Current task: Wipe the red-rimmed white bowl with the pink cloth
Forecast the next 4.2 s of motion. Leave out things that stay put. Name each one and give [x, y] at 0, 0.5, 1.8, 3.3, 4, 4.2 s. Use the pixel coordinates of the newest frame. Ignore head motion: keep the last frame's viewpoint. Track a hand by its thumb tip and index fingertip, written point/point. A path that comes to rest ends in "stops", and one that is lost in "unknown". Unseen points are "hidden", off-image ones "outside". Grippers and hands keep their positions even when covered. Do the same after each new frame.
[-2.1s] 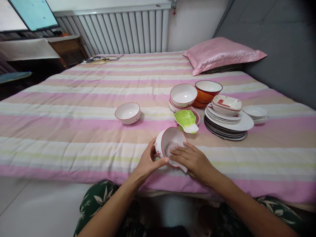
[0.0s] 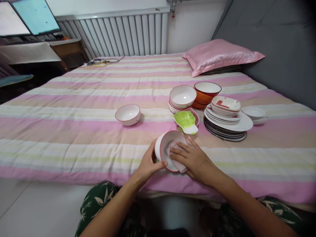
pink cloth: [177, 158] [178, 165] [180, 166] [175, 166] [171, 164] [171, 167]
left hand: [170, 163]/[165, 139] [172, 163]/[162, 137] [172, 167]/[164, 138] [168, 156]/[166, 141] stops
right hand: [183, 165]/[169, 157] [174, 166]/[167, 157] [170, 168]/[168, 157] [171, 180]/[166, 163] [168, 174]/[164, 149] [167, 182]/[160, 156]

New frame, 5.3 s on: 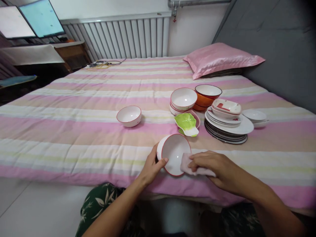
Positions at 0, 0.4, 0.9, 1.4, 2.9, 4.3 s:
pink cloth: [194, 165] [179, 148] [184, 145] [182, 152] [183, 153] [191, 161]
right hand: [205, 168]/[192, 172] [188, 160]/[175, 155] [182, 151]/[174, 144] [184, 158]/[175, 149] [186, 154]/[175, 148] [193, 161]/[185, 155]

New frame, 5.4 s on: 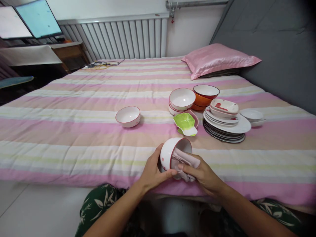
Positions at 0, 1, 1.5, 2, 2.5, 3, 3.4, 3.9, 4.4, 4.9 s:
pink cloth: [184, 163] [180, 163] [176, 163] [177, 163] [180, 164] [191, 168] [197, 153] [195, 154] stops
left hand: [178, 171]/[169, 144] [172, 162]/[167, 143] [174, 164]/[168, 143] [173, 162]/[168, 143] [173, 162]/[168, 143] [171, 160]/[167, 143] stops
right hand: [177, 167]/[170, 154] [182, 164]/[175, 163] [176, 158]/[169, 149] [177, 159]/[170, 155] [181, 164]/[174, 165] [198, 166]/[189, 170] [198, 155]/[193, 154] [197, 156]/[191, 154] stops

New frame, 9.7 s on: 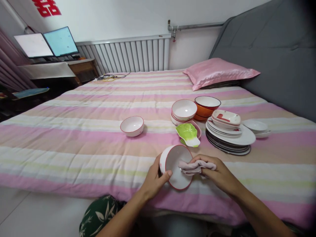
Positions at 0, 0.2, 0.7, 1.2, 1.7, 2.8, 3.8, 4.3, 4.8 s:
red-rimmed white bowl: [176, 167] [176, 164] [175, 170] [174, 172] [177, 176] [182, 172] [178, 173] [176, 168] [176, 168]
pink cloth: [196, 167] [192, 159] [177, 160] [172, 160] [176, 161] [194, 155] [182, 177] [191, 162] [193, 159]
left hand: [173, 169]/[169, 151] [171, 168]/[169, 151] [174, 174]/[169, 153] [176, 180]/[169, 154] [178, 187]/[174, 162] [174, 188]/[173, 155] [179, 189]/[174, 154] [170, 184]/[173, 156] [167, 182]/[171, 155]
right hand: [200, 168]/[191, 165] [198, 165]/[185, 155] [183, 170]/[174, 156] [180, 170]/[166, 152] [186, 166]/[167, 158] [187, 156]/[185, 147] [187, 174]/[174, 164] [191, 163]/[183, 150] [185, 160]/[186, 150]

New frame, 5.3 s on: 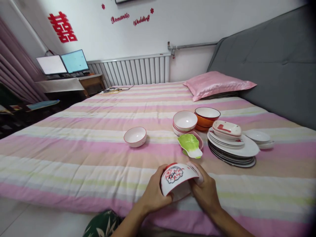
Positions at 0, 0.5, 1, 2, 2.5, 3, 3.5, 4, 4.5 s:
red-rimmed white bowl: [179, 181] [179, 181] [179, 181] [178, 185] [180, 180] [178, 186] [178, 181] [177, 181] [174, 175]
pink cloth: [196, 172] [196, 172] [196, 172] [188, 188] [196, 169] [184, 186] [195, 171] [193, 170] [197, 173]
left hand: [170, 198]/[174, 167] [171, 198]/[174, 167] [171, 199]/[174, 167] [179, 209]/[174, 169] [174, 204]/[174, 167] [181, 208]/[172, 166] [173, 199]/[172, 164] [172, 195]/[170, 163] [166, 178]/[163, 160]
right hand: [187, 173]/[188, 163] [188, 173]/[188, 163] [188, 174]/[188, 163] [192, 184]/[179, 175] [190, 174]/[187, 159] [190, 187]/[177, 172] [190, 176]/[185, 161] [185, 175]/[187, 161] [190, 170]/[189, 159]

